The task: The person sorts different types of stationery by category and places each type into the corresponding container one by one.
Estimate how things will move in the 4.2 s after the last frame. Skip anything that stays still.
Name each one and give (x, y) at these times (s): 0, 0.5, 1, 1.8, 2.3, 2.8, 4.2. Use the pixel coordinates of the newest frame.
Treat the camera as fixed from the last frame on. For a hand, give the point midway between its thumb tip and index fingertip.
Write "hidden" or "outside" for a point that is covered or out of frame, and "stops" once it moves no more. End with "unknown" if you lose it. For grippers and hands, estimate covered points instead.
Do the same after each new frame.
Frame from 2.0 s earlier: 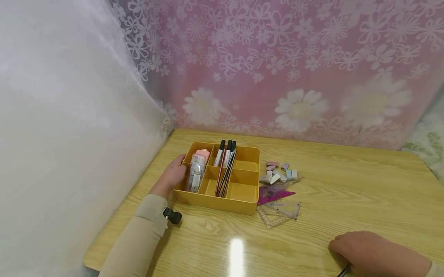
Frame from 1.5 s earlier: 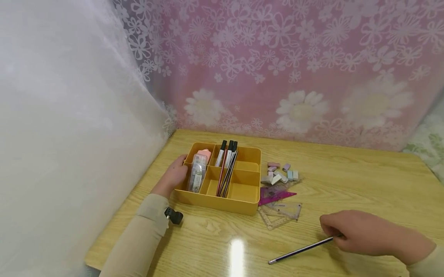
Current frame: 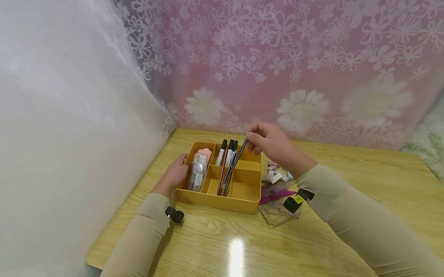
dark blue pencil: (234, 164) (218, 176) (220, 173) (220, 173) (220, 173) (220, 173) hidden
right hand: (250, 137) (228, 153) (240, 151) (321, 205) (374, 259) (359, 273) (327, 200)

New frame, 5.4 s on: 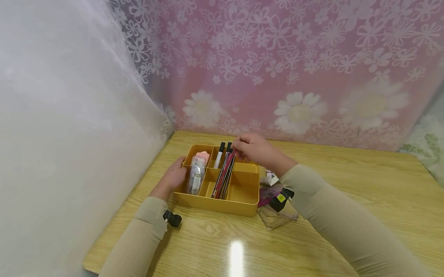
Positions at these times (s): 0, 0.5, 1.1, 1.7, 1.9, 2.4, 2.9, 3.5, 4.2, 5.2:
red pencil: (225, 172) (213, 177) (218, 175) (218, 175) (218, 175) hidden hidden hidden hidden hidden
cream rectangular eraser: (273, 181) (273, 181) (273, 181) (273, 181) (273, 181) (274, 181) (276, 183) (273, 174) (238, 197) hidden
right hand: (238, 147) (221, 157) (233, 149) (276, 153) (281, 159) (280, 177) (280, 183) (277, 176) (268, 173) (272, 181)

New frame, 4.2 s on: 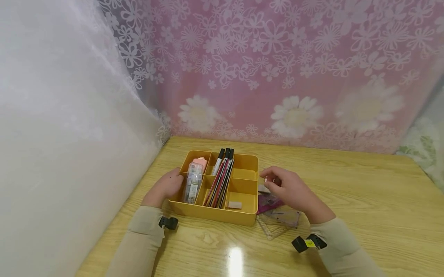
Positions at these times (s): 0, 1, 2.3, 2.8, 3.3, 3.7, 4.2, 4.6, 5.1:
white rounded eraser: (263, 189) (263, 188) (263, 177) (251, 184) (238, 194) stops
right hand: (266, 180) (270, 187) (270, 178) (258, 185) (257, 186) (266, 180) (270, 180) (269, 183) (270, 184)

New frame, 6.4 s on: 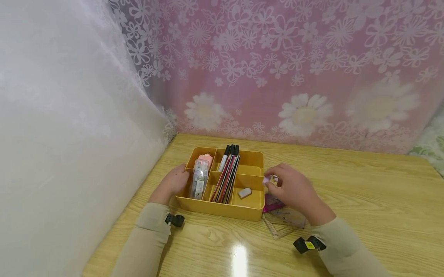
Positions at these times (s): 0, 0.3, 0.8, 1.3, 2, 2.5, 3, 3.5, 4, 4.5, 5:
small lilac eraser: (266, 181) (259, 185) (256, 203) stops
grey-white oblong eraser: hidden hidden hidden hidden (286, 182) (285, 181) (279, 177) (267, 182) (245, 199) stops
right hand: (269, 180) (263, 184) (269, 181) (286, 175) (290, 181) (289, 179) (282, 176) (270, 182) (262, 187) (274, 178) (295, 170)

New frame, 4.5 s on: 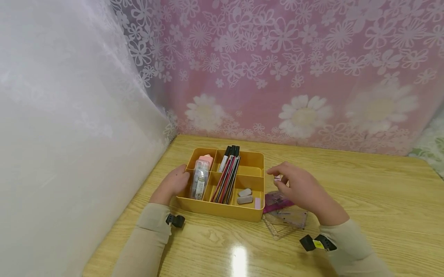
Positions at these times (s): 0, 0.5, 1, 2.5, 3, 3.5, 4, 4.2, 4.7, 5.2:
light blue eraser: (296, 181) (296, 181) (296, 180) (280, 182) (261, 190) hidden hidden hidden hidden hidden
right hand: (274, 178) (295, 171) (299, 177) (280, 182) (263, 190) (274, 179) (285, 170) (280, 169) stops

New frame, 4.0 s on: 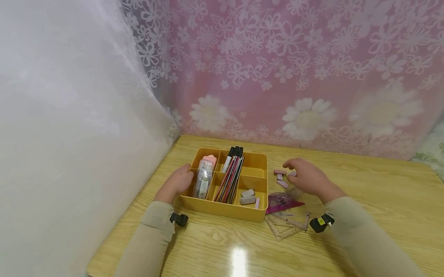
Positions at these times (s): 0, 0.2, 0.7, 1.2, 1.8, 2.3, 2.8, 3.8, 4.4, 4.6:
long dusty pink eraser: (280, 172) (279, 172) hidden hidden (265, 182) (261, 200) stops
right hand: (288, 171) (283, 171) (283, 171) (281, 171) (268, 184) (274, 182) (286, 177) (279, 178) (275, 175) (270, 177)

